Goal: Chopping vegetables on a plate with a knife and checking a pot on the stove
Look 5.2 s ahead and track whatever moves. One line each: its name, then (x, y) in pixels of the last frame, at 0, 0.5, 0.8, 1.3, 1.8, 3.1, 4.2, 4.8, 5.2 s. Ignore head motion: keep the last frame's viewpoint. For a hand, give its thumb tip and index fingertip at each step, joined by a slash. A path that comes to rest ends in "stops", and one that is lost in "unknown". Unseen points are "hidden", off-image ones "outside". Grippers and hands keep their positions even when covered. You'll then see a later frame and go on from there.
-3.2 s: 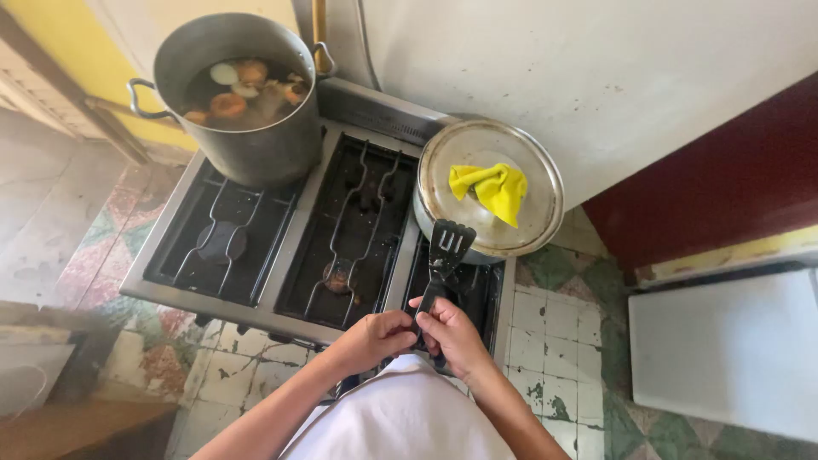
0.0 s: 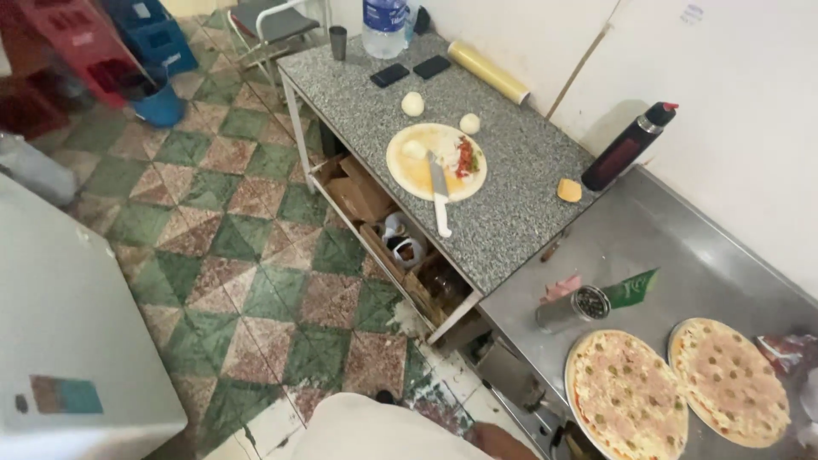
white-handled kitchen knife: (440, 194) (440, 194) (440, 194) (438, 180) (451, 157) (463, 172) (438, 154) (422, 151) (422, 160)
pile of sliced onion: (447, 151) (447, 151) (447, 151) (447, 151) (447, 151) (448, 123) (443, 136) stops
right hand: (466, 439)/(468, 445) (411, 309)/(409, 300) (395, 266)/(399, 255) (433, 197)/(444, 176) (449, 164)/(457, 153) (460, 188)/(463, 170) (435, 154)/(446, 143) (416, 153)/(425, 141) (416, 163)/(424, 152)

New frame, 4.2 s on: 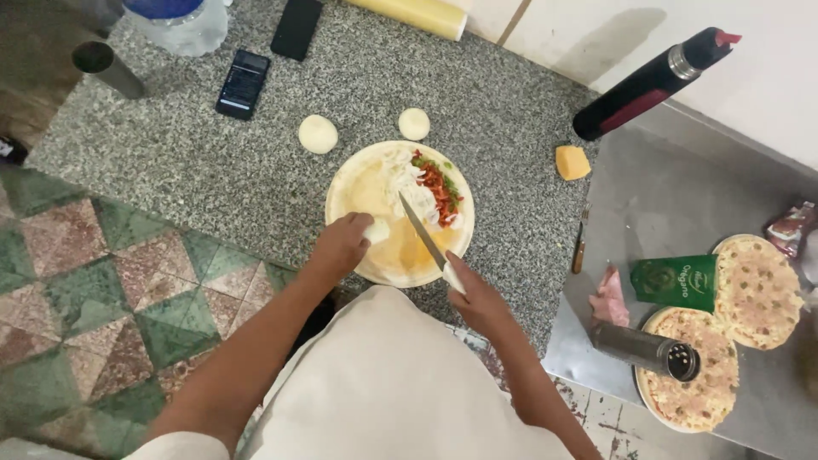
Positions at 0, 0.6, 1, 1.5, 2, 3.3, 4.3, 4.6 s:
white-handled kitchen knife: (433, 249) (405, 248) (411, 261) (401, 242) (414, 267) (400, 247) (399, 251) (401, 256)
right hand: (448, 285)/(448, 247) (415, 287)/(413, 251) (424, 301)/(418, 265) (412, 284)/(408, 246) (424, 311)/(420, 270) (411, 292)/(408, 252) (411, 298)/(408, 259) (412, 300)/(408, 262)

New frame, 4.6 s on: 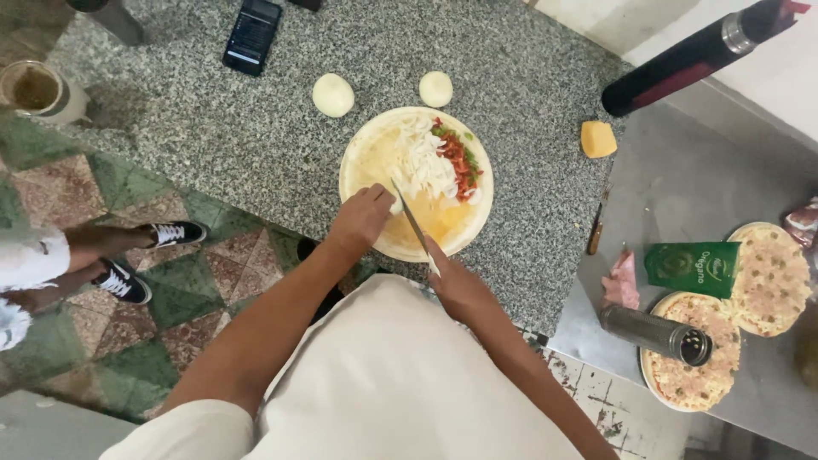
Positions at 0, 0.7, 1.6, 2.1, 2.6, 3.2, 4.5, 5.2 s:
white-handled kitchen knife: (418, 230) (409, 215) (411, 216) (425, 245) (415, 222) (424, 248) (430, 207) (457, 226)
left hand: (392, 216)/(390, 207) (391, 217)/(391, 206) (392, 216)/(391, 203) (391, 216)/(391, 203) (390, 215)/(391, 204) (392, 215)/(389, 205) (389, 216)/(388, 205) (399, 165)/(398, 149)
right hand: (429, 276)/(425, 236) (423, 263)/(420, 221) (422, 262)/(419, 221) (437, 292)/(435, 250) (428, 273)/(426, 230) (439, 297)/(434, 255) (440, 253)/(440, 212) (469, 270)/(468, 231)

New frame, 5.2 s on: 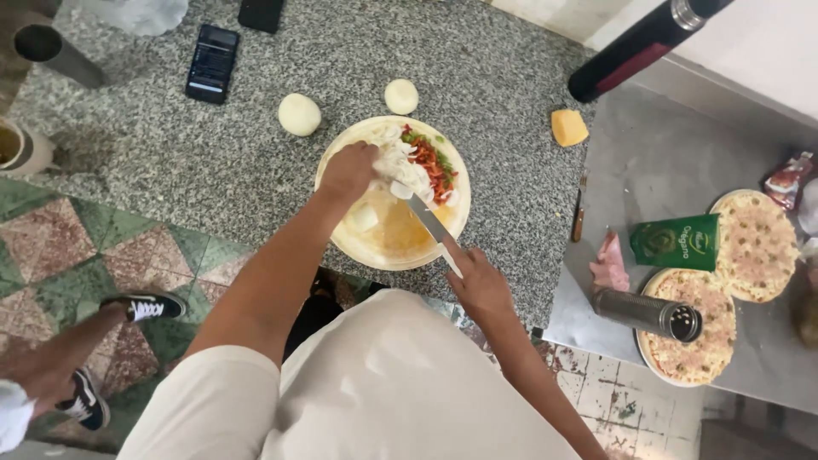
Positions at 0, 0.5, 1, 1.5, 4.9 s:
white-handled kitchen knife: (436, 230) (427, 221) (436, 219) (437, 223) (470, 249)
left hand: (375, 174)/(372, 159) (375, 169)/(378, 166) (372, 177)/(390, 151) (388, 170)/(391, 169) unknown

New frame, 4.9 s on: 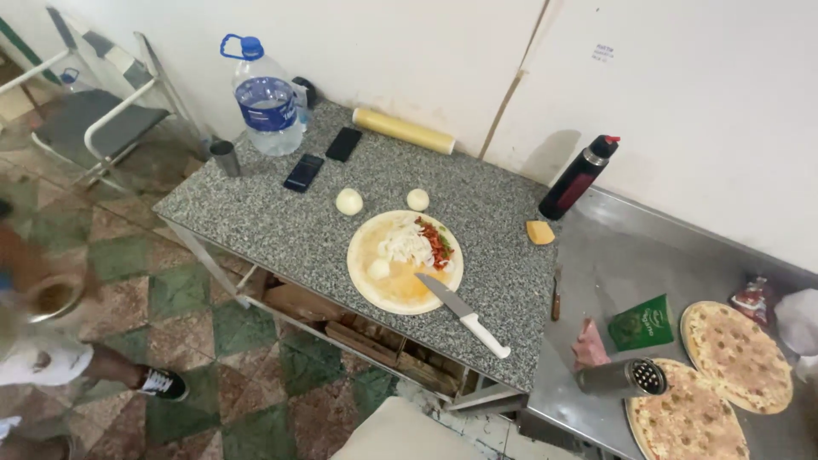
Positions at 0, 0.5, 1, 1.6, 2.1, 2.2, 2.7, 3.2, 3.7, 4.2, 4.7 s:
white-handled kitchen knife: (461, 313) (461, 313) (461, 313) (460, 315) (452, 312) (445, 313) (408, 283) (405, 274) stops

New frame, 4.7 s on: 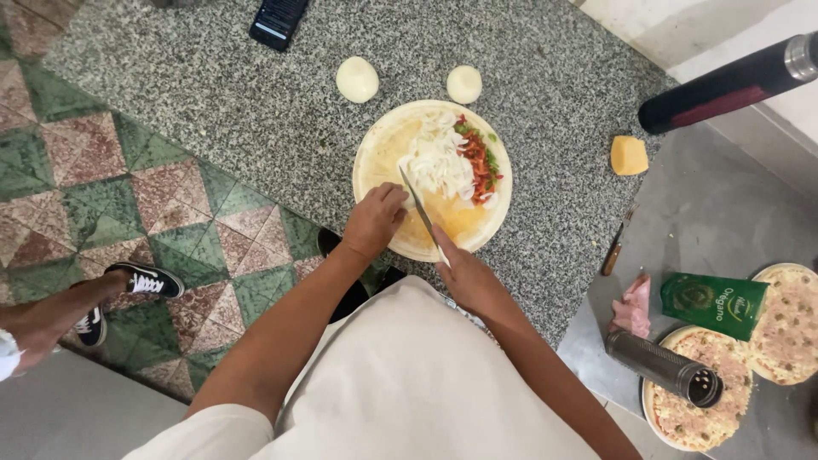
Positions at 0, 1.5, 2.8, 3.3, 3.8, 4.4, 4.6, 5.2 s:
white-handled kitchen knife: (426, 220) (435, 233) (431, 229) (436, 246) (424, 222) (434, 242) (439, 208) (457, 243)
left hand: (404, 214)/(405, 199) (402, 214)/(406, 198) (403, 213)/(406, 197) (402, 214)/(405, 198) (402, 213)/(406, 197) (402, 215)/(403, 198) (401, 212)/(403, 197) (407, 159)/(403, 150)
right hand: (438, 266)/(434, 225) (444, 283)/(442, 239) (440, 278)/(437, 234) (445, 293)/(441, 248) (434, 274)/(430, 230) (441, 283)/(440, 240) (450, 259)/(450, 216) (468, 289)/(471, 246)

